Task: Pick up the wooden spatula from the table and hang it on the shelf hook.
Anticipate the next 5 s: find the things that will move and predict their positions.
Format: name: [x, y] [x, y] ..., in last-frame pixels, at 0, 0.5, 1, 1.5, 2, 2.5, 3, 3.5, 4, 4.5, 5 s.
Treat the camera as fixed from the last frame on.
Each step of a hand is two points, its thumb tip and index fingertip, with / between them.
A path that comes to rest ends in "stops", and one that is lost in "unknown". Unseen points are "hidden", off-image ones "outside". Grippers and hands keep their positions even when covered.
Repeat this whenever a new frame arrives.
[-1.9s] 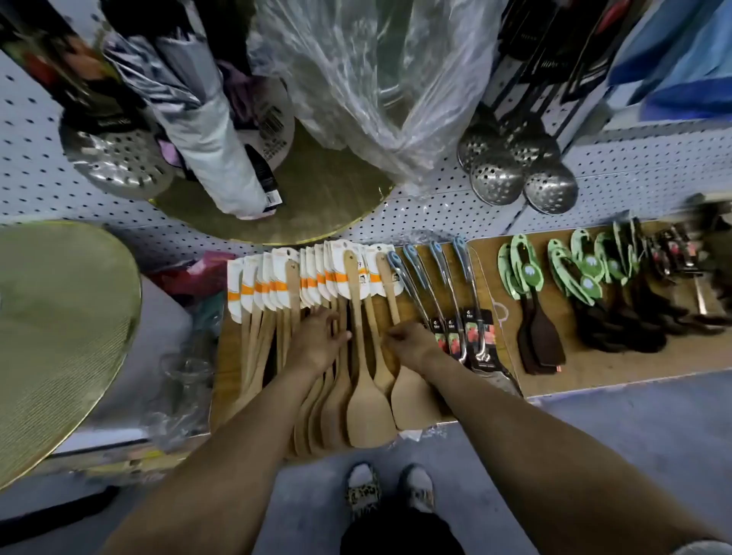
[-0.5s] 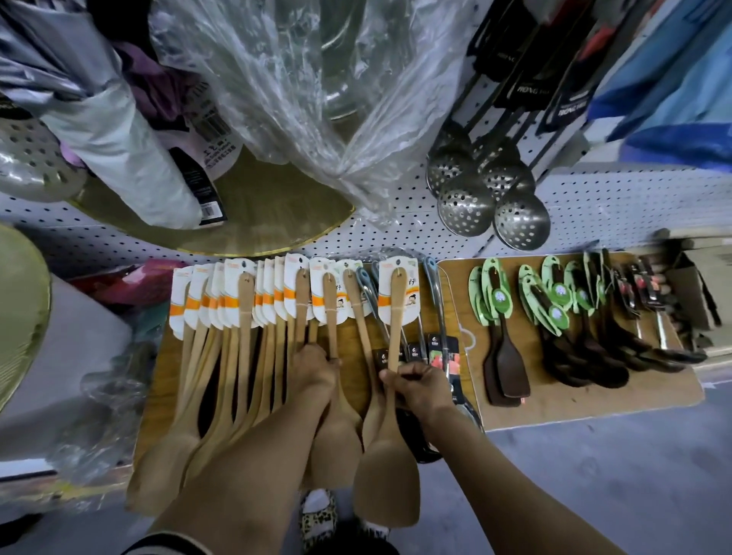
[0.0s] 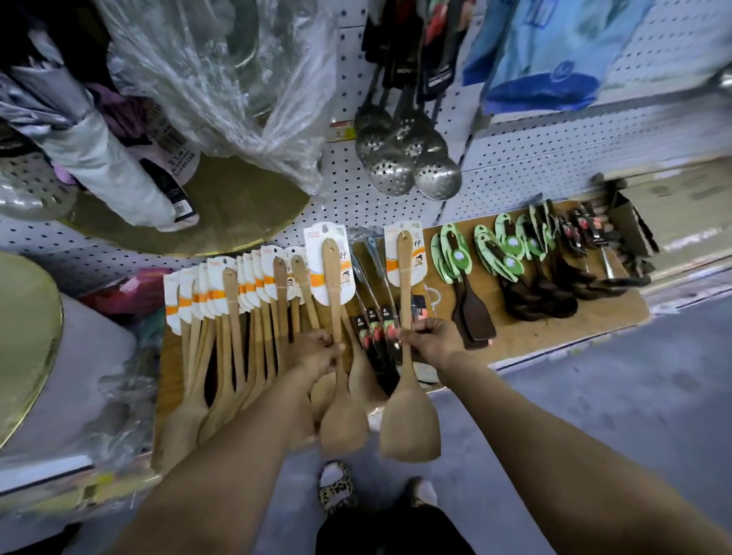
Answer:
wooden spatula with card label: [407, 352] [656, 353] outside outside outside outside outside outside outside stops
wooden spatula with card label: [339, 349] [564, 350] outside outside outside outside outside outside outside outside outside
left hand: [345, 347]/[338, 346] [574, 331]/[569, 331] outside outside outside outside outside outside outside outside outside
right hand: [400, 334]/[414, 334] [658, 334]/[675, 350] outside outside outside outside outside outside outside outside outside

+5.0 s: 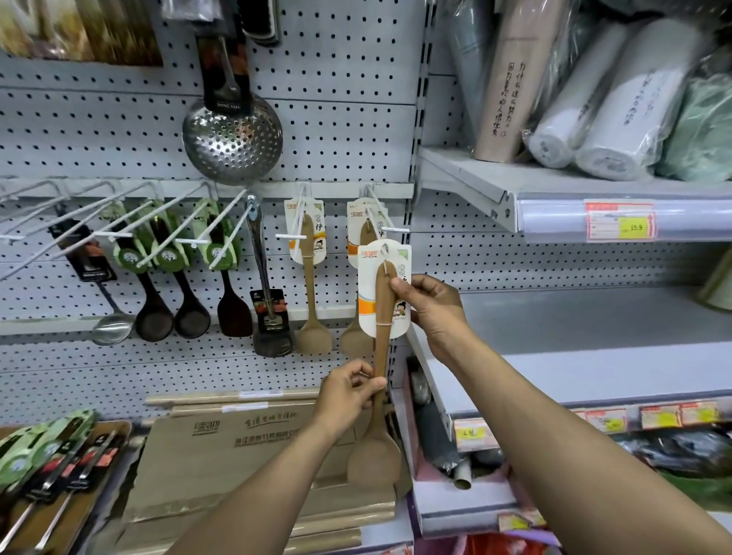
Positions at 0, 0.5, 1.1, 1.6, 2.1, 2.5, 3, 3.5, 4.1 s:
wooden spatula with card label: [381, 364] [373, 310] [371, 301] [363, 296] stops
left hand: [382, 378]/[374, 381] [377, 324]/[368, 322] [374, 318]/[367, 314] [298, 352]/[292, 308] outside outside unknown
right hand: [391, 284]/[392, 283] [380, 248]/[382, 247] [374, 247]/[374, 244] [363, 329]/[366, 287] [1, 470]/[24, 369] outside outside outside outside

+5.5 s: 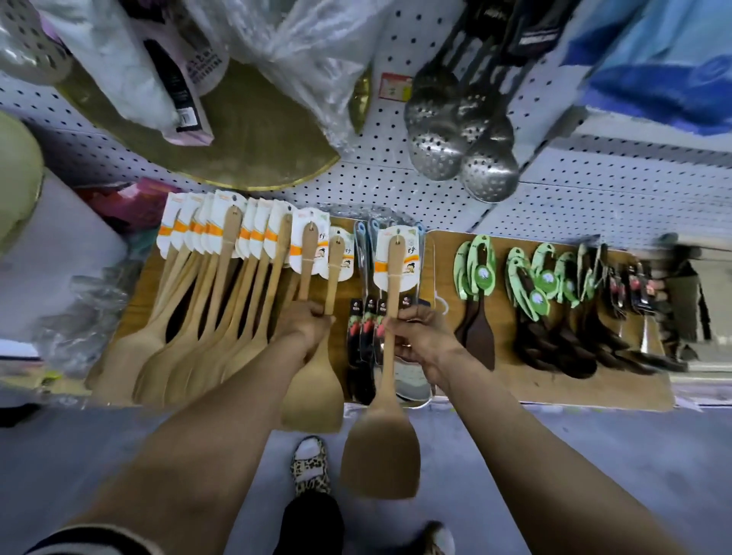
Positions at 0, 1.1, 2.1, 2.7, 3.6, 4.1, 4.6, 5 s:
wooden spatula with card label: [389, 366] outside outside outside outside hidden hidden hidden
wooden spatula with card label: [325, 335] outside outside outside outside outside outside outside
left hand: [332, 315]/[323, 310] outside outside outside outside outside outside outside
right hand: [382, 326]/[396, 319] outside outside outside outside outside outside outside

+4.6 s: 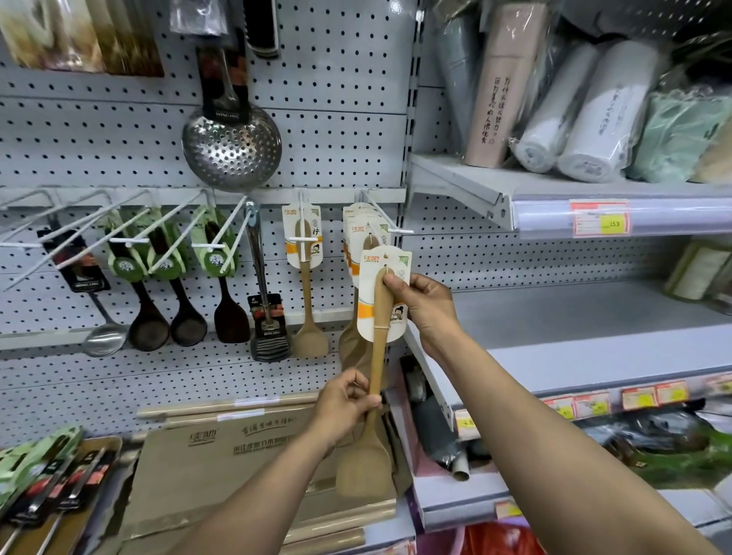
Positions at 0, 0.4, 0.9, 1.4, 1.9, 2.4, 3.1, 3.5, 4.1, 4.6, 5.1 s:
wooden spatula with card label: [376, 372] [369, 333] [368, 310] [362, 303] stops
left hand: [378, 399]/[370, 394] [372, 351]/[365, 348] [368, 330]/[362, 329] [320, 357]/[313, 328] outside unknown
right hand: [385, 280]/[387, 278] [375, 253]/[374, 252] [374, 248]/[374, 246] [366, 308]/[384, 296] [159, 503]/[178, 411] outside outside outside outside outside outside

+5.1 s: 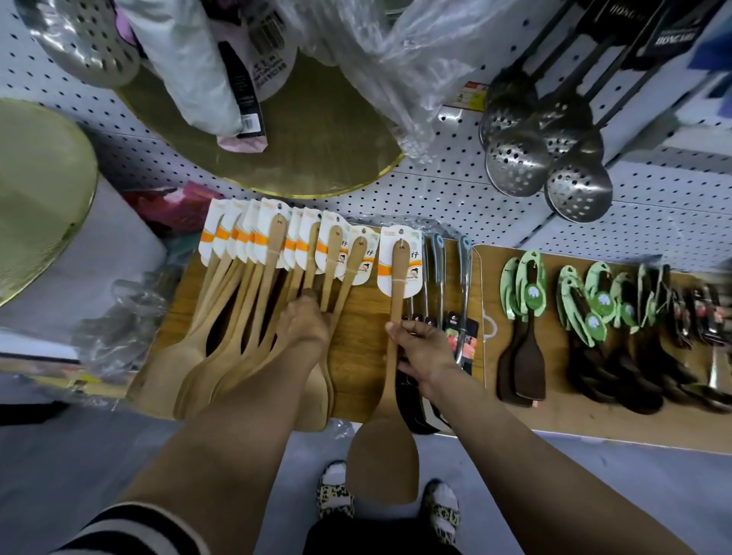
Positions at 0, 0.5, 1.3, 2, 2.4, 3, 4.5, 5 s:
wooden spatula with card label: [392, 364] [490, 404] outside outside outside outside hidden hidden
wooden spatula with card label: [323, 311] [426, 392] outside outside outside outside outside outside
left hand: [331, 310]/[318, 304] [398, 344]/[383, 346] outside outside outside outside outside outside
right hand: [389, 326]/[391, 327] [471, 347]/[477, 352] outside outside outside outside outside outside

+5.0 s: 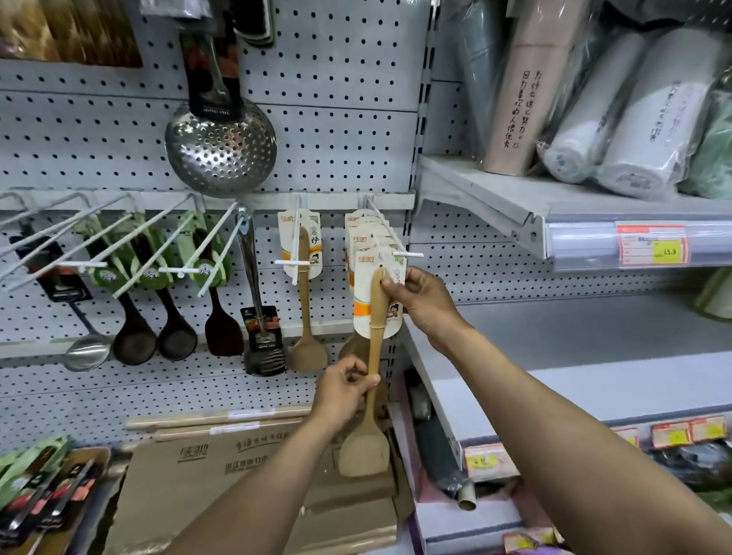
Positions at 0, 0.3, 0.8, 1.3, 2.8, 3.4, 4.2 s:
wooden spatula with card label: [373, 360] [372, 339] [371, 339] [339, 455] hidden hidden hidden
left hand: [377, 377]/[368, 379] [376, 361]/[369, 362] [366, 365]/[351, 349] [131, 543]/[111, 462] unknown
right hand: [385, 282]/[383, 275] [384, 270]/[383, 264] [385, 306]/[403, 294] [245, 498]/[253, 401] outside outside outside

